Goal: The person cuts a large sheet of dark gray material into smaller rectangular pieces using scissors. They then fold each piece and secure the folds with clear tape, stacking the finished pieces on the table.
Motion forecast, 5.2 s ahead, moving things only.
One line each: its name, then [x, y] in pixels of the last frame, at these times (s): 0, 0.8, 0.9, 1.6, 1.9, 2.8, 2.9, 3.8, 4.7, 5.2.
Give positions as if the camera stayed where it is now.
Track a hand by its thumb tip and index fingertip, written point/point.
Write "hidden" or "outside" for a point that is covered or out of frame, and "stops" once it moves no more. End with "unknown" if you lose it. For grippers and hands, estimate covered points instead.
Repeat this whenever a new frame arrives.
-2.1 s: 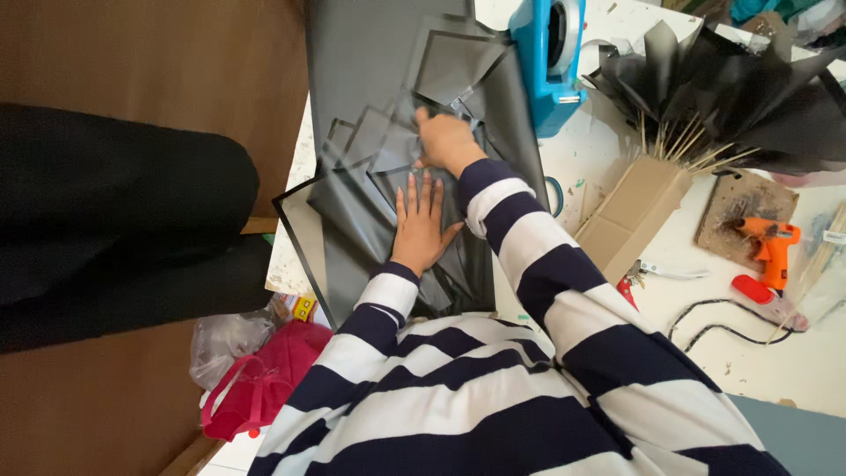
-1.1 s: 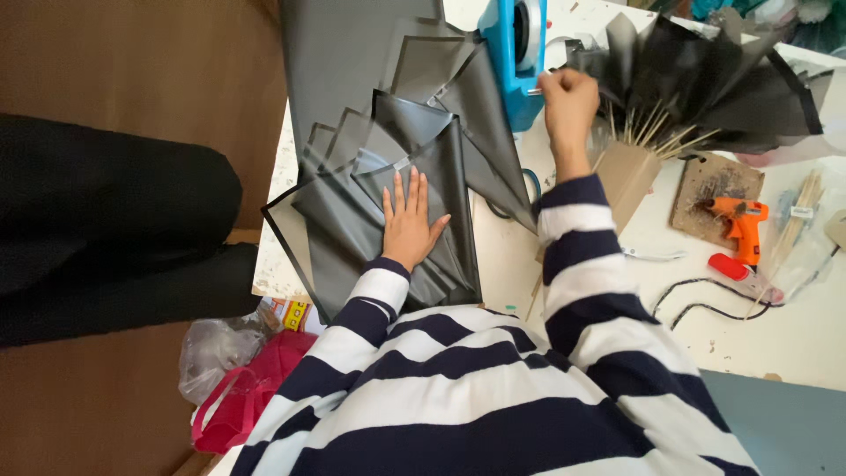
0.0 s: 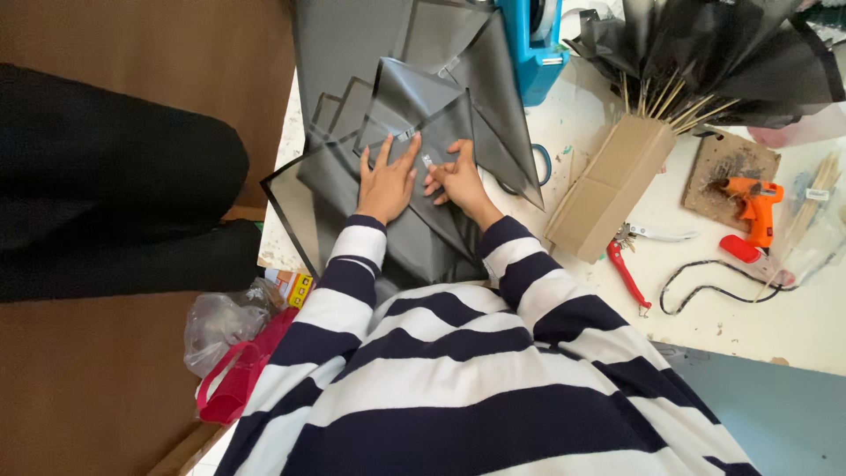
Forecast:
dark gray translucent wrapping sheet: [423, 156] [421, 150] [423, 151] [434, 152] [481, 119] [430, 18] stops
dark gray translucent wrapping sheet: [321, 209] [321, 209] [321, 209] [321, 209] [321, 209] [393, 193] [395, 194] [472, 96] [453, 130] [447, 141]
piece of clear tape: [427, 161] hidden hidden hidden hidden [477, 114] hidden hidden hidden hidden
left hand: [412, 170]/[417, 135] [415, 177]/[430, 154] [415, 177]/[430, 154] [441, 203]/[447, 159] [411, 167]/[408, 137] [383, 152]/[367, 124] [377, 146]/[360, 118] [408, 143]/[403, 153] [421, 144]/[392, 138] [429, 168]/[422, 174]
right hand: [430, 167]/[447, 149] [430, 172]/[444, 157] [430, 171]/[445, 159] [461, 183]/[484, 165] [502, 153]/[513, 142] [433, 192]/[434, 170] [432, 182]/[429, 161] [525, 137]/[531, 130] [480, 192]/[499, 216] [452, 184]/[445, 148]

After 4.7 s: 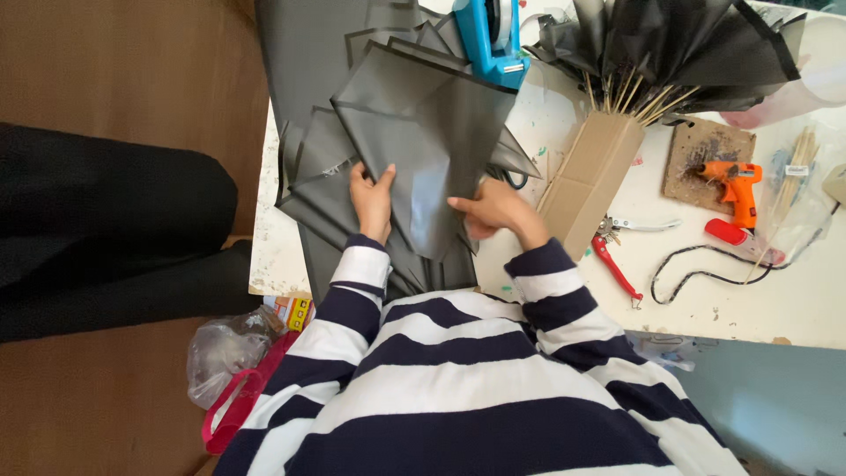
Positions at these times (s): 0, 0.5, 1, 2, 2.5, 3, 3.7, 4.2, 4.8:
left hand: [396, 161]/[368, 158] [406, 183]/[400, 190] [412, 199]/[413, 169] unknown
right hand: [454, 203]/[475, 225] [427, 197]/[417, 164] [418, 202]/[427, 157] [420, 202]/[430, 163] [481, 162]/[490, 142] [463, 160]/[475, 167] [439, 176]/[427, 158] [423, 182]/[426, 147] [420, 167]/[425, 135]

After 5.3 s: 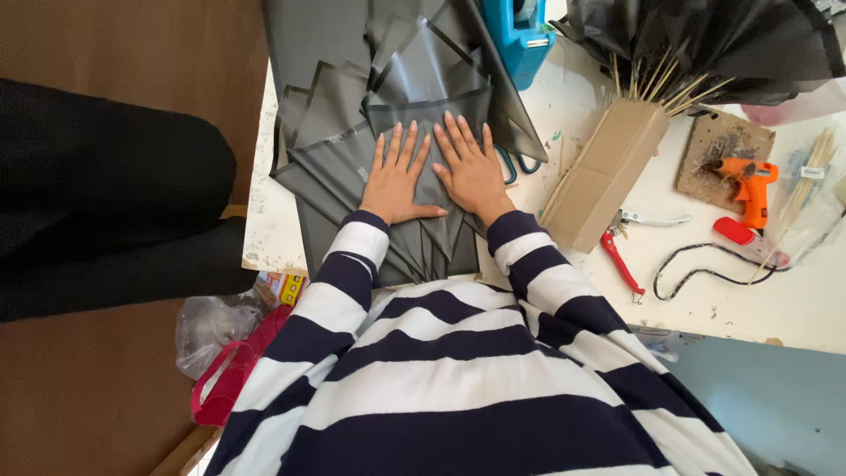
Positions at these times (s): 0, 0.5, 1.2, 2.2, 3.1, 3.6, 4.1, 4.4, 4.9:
dark gray translucent wrapping sheet: [426, 130] [426, 130] [430, 131] [450, 129] [444, 141] [429, 131] [436, 130] [449, 136] [430, 133]
piece of clear tape: hidden hidden hidden [544, 34] [486, 66] [425, 86] [440, 108] stops
left hand: [445, 214]/[430, 137] [446, 215]/[431, 138] [446, 216]/[430, 138] [445, 217]/[426, 136] [447, 222]/[429, 142] [446, 222]/[429, 141] [447, 223]/[431, 141] [451, 207]/[438, 144] [456, 209]/[450, 162]
right hand: [433, 166]/[434, 127] [432, 153]/[437, 117] [444, 107]/[456, 102] [538, 55]/[535, 68] [508, 90]/[486, 63] [418, 120]/[427, 94] [459, 112]/[476, 78] [517, 124]/[547, 109] [442, 127]/[455, 127]

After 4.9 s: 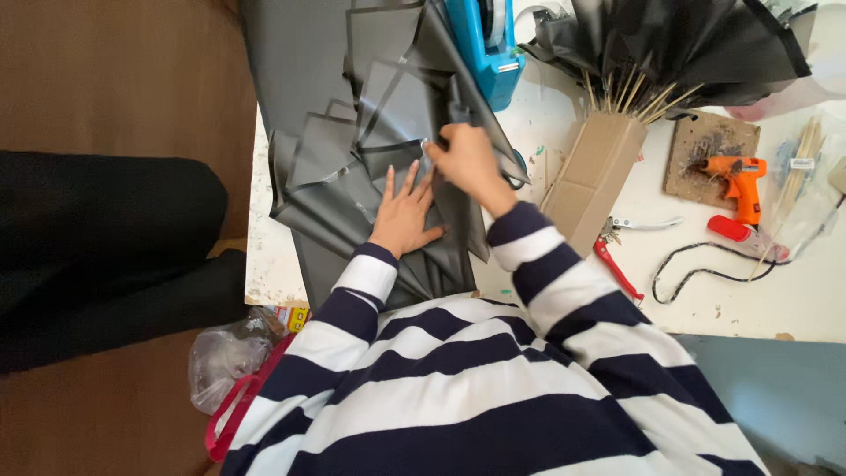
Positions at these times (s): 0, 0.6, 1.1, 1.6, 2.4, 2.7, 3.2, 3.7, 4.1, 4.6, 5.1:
piece of clear tape: hidden hidden hidden hidden hidden hidden hidden hidden [510, 66] [494, 114] [410, 141]
left hand: [448, 229]/[439, 184] [437, 203]/[426, 168] [439, 203]/[426, 163] [439, 202]/[423, 161] [436, 207]/[423, 161] [437, 206]/[420, 161] [439, 204]/[422, 160] [441, 207]/[425, 163] stops
right hand: [426, 152]/[439, 151] [434, 159]/[422, 150] [441, 132]/[449, 116] [448, 129]/[451, 114] [429, 188]/[430, 153] [431, 185]/[433, 149] [434, 182]/[437, 145] [515, 53]/[527, 48] [515, 67]/[530, 85] [501, 100]/[495, 103] [415, 152]/[408, 132]

